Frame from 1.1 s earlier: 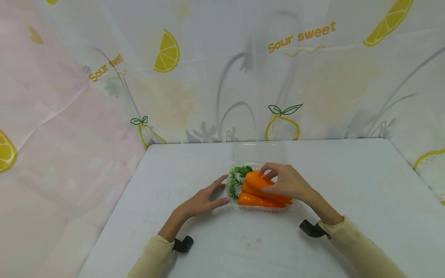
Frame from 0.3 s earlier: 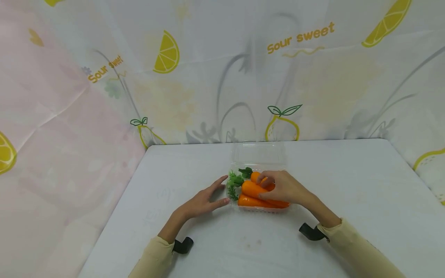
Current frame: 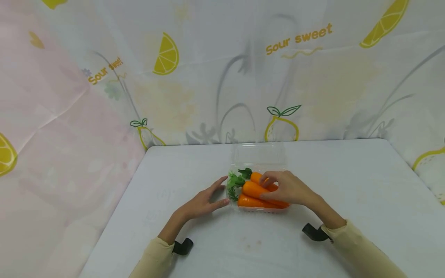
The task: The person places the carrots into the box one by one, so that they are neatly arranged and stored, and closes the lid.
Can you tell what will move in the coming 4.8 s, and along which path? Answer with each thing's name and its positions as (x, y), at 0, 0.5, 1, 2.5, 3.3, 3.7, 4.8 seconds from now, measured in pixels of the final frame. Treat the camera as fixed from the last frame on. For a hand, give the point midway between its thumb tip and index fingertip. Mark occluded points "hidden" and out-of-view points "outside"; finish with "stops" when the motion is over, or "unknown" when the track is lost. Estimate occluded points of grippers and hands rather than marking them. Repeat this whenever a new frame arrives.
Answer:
left hand: (224, 189) (222, 182) (223, 161) (227, 155) (225, 156) (222, 164) (223, 184)
right hand: (257, 192) (273, 172) (281, 154) (284, 156) (286, 158) (290, 163) (292, 185)

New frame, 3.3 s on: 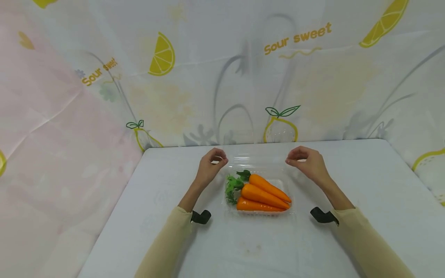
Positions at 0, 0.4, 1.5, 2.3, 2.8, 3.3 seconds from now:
clear plastic box with hinged lid: (258, 177) (258, 183) (259, 188) stops
left hand: (223, 158) (221, 166) (221, 187) (222, 198) stops
right hand: (285, 160) (289, 164) (291, 187) (290, 195) stops

